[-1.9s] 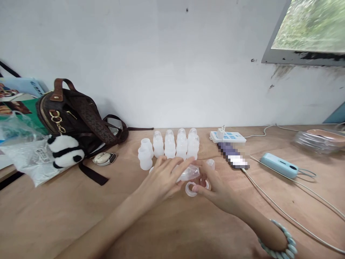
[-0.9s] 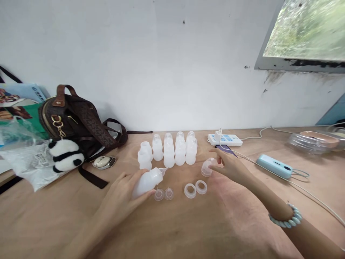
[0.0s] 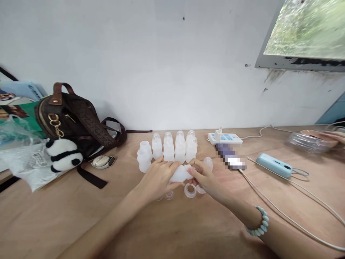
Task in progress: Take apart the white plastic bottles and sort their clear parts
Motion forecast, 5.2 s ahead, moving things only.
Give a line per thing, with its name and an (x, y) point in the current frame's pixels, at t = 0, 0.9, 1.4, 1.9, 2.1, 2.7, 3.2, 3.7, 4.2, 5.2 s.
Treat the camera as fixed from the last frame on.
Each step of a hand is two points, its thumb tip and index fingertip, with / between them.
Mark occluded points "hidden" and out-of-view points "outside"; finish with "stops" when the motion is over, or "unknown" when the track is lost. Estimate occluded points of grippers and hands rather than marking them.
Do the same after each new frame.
white plastic bottle: (176, 174) (170, 163) (158, 171) (156, 170) (157, 170) (156, 157) stops
translucent screw ring: (189, 172) (183, 162) (187, 163) (189, 168) (191, 172) (189, 179) (185, 176) (185, 183) (190, 186) (213, 152)
clear silicone nipple: hidden (189, 159) (193, 159) (194, 166) (197, 170) (195, 177) (192, 175) (192, 183) (201, 186) (161, 174)
left hand: (183, 184)/(179, 170) (180, 174)/(174, 165) (168, 171)/(170, 166) (161, 176)/(158, 166) (149, 175)/(149, 171) (155, 164)/(163, 169) (184, 176)/(186, 182) (193, 181)/(196, 183) (196, 184)/(200, 189) (162, 173)/(157, 183)
right hand: (185, 167)/(189, 172) (183, 163)/(182, 152) (188, 169)/(184, 161) (190, 175)/(187, 167) (192, 179)/(189, 169) (190, 186)/(186, 177) (187, 185)/(188, 177) (189, 192)/(187, 179) (193, 200)/(190, 176) (212, 160)/(211, 149)

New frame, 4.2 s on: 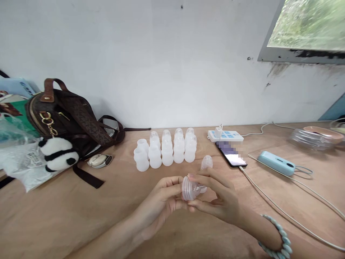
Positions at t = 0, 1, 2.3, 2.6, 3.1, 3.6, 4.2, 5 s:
white plastic bottle: (155, 140) (155, 140) (155, 140) (155, 140) (155, 140) (155, 140) (149, 122) (174, 186)
clear dome cap: (154, 135) (154, 135) (154, 135) (154, 135) (154, 135) (154, 135) (145, 111) (197, 180)
translucent screw ring: (187, 189) (213, 151) (188, 179) stops
clear silicone nipple: (198, 189) (156, 176) (156, 189) (156, 191) (168, 188) (168, 191) stops
left hand: (194, 186)/(198, 190) (158, 174)/(154, 184) (153, 184)/(161, 182) (149, 193)/(164, 191) (166, 190)/(173, 190) (157, 154)/(162, 152) (152, 120)/(152, 106) (173, 188)/(171, 188)
right hand: (191, 203)/(187, 178) (212, 159)/(211, 147) (178, 206)/(163, 205) (177, 207)/(165, 208) (186, 188)/(175, 194) (190, 182)/(179, 189) (191, 180)/(183, 186) (185, 183)/(193, 181)

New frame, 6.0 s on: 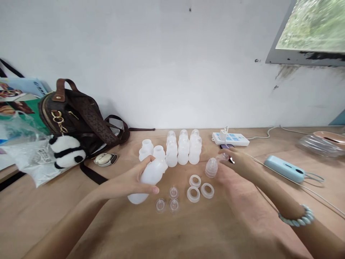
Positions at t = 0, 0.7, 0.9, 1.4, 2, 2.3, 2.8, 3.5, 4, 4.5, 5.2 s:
white plastic bottle: (147, 181) (180, 186) (178, 190) (177, 192) (177, 189) (174, 189) (160, 169) (161, 165) (160, 155) (160, 158) (160, 158)
translucent screw ring: (162, 165) (195, 182) (195, 185) (194, 189) (192, 187) (192, 187) (199, 176) (199, 178) (197, 181) (188, 191) (184, 200)
clear silicone nipple: hidden hidden (201, 184) (201, 187) (199, 186) (199, 186) (206, 177) (205, 179) (203, 180) (195, 193) (193, 200)
left hand: (158, 187)/(160, 166) (179, 190)/(186, 173) (182, 196)/(185, 178) (181, 203)/(184, 181) (177, 194)/(183, 178) (180, 198)/(181, 177) (166, 172)/(163, 165) (164, 179)/(167, 183) (165, 169)/(166, 168) (189, 188)/(194, 194) (189, 195)/(192, 204)
right hand: (222, 159)/(220, 157) (194, 178)/(193, 179) (193, 179)/(196, 185) (190, 191)/(192, 186) (188, 198)/(187, 167) (192, 191)/(187, 183) (201, 180)/(197, 172) (198, 183)/(195, 172) (197, 183)/(194, 174) (192, 199)/(188, 191) (189, 208)/(182, 189)

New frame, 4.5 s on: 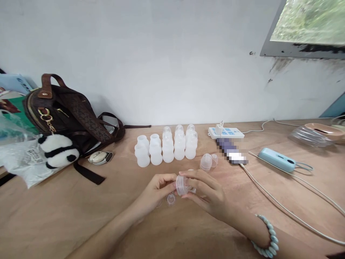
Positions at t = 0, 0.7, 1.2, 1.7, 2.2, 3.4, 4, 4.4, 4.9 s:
white plastic bottle: (168, 150) (168, 150) (168, 150) (168, 150) (168, 150) (173, 153) (176, 201) (133, 206) (140, 184)
clear dome cap: (167, 137) (167, 137) (167, 137) (167, 137) (167, 137) (186, 140) (202, 183) (244, 136) (214, 158)
translucent screw ring: (189, 175) (189, 175) (189, 175) (189, 175) (178, 177) (184, 176) stops
translucent screw ring: (181, 185) (178, 194) (222, 161) (195, 169) hidden (195, 175) stops
translucent screw ring: hidden hidden hidden hidden hidden hidden (192, 190) (154, 186) (154, 169)
clear silicone nipple: (189, 187) (187, 194) (149, 169) (158, 184) (155, 183) (159, 189) stops
clear silicone nipple: hidden hidden hidden hidden hidden hidden hidden (162, 178) (160, 161)
left hand: (183, 183)/(188, 188) (183, 190)/(187, 198) (150, 171)/(150, 178) (156, 178)/(155, 188) (149, 180)/(156, 181) (156, 181)/(163, 181) (178, 210)/(183, 189) (142, 209)/(145, 185) (151, 186)/(152, 170)
right hand: (186, 193)/(182, 185) (183, 202)/(176, 184) (216, 170)/(219, 152) (201, 171)/(190, 165) (181, 177)/(174, 176) (186, 144)/(183, 136) (187, 181)/(192, 187) (239, 132)/(235, 140) (217, 149)/(215, 142)

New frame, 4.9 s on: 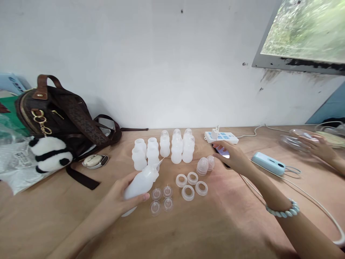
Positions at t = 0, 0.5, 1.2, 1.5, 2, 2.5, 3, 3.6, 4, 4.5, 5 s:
white plastic bottle: (138, 189) (168, 184) (162, 192) (165, 194) (164, 192) (163, 163) (166, 167) (166, 156) stops
translucent screw ring: (152, 173) (179, 180) (177, 186) (178, 189) (182, 187) (189, 172) (190, 173) (191, 172) (188, 173) (186, 176) (185, 181)
clear silicone nipple: (158, 165) (168, 173) (183, 185) (185, 186) (189, 185) (197, 174) (198, 174) (198, 173) (195, 173) (194, 178) (195, 183)
left hand: (149, 190)/(150, 174) (162, 185)/(170, 171) (166, 196)/(168, 180) (165, 194)/(169, 179) (172, 202)/(172, 183) (167, 165)/(165, 155) (159, 177)/(158, 165) (164, 167)/(171, 168) (171, 169)/(174, 168) (187, 173)/(188, 183) (190, 181)/(186, 184)
right hand: (213, 153)/(211, 146) (177, 176)/(176, 177) (175, 198)/(172, 181) (176, 192)/(173, 180) (180, 196)/(174, 183) (188, 181)/(186, 165) (188, 183)/(187, 166) (189, 181)/(186, 165) (185, 182)/(189, 169) (190, 184)/(188, 179) (185, 192)/(184, 172)

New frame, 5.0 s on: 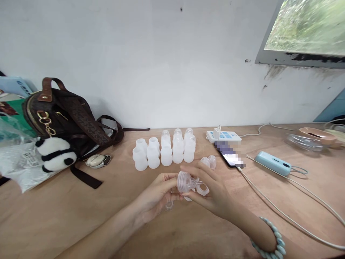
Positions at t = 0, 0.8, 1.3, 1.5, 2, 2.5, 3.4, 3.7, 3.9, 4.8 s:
white plastic bottle: (165, 139) (165, 139) (165, 139) (165, 139) (165, 139) (165, 139) (165, 127) (157, 182) (162, 191) (130, 177)
clear dome cap: (165, 134) (165, 134) (165, 134) (165, 134) (165, 134) (165, 134) (175, 117) (185, 164) (191, 178) (212, 157)
translucent screw ring: (183, 181) (197, 160) (199, 170) (203, 177) (209, 187) (205, 182) stops
clear silicone nipple: (194, 183) (147, 191) (148, 200) stops
left hand: (189, 181)/(185, 184) (148, 189)/(145, 191) (151, 188)/(148, 192) (151, 186)/(148, 190) (152, 186)/(149, 191) (151, 186)/(149, 190) (142, 172)/(146, 168) (160, 192)/(153, 166) (163, 202)/(163, 182) (130, 178)/(130, 174)
right hand: (185, 192)/(183, 172) (198, 165)/(193, 153) (205, 171)/(195, 169) (210, 178)/(201, 176) (221, 188)/(210, 190) (220, 184)/(204, 181) (170, 121)/(172, 115) (182, 165)/(183, 162) (185, 179)/(189, 179) (215, 152)/(215, 143)

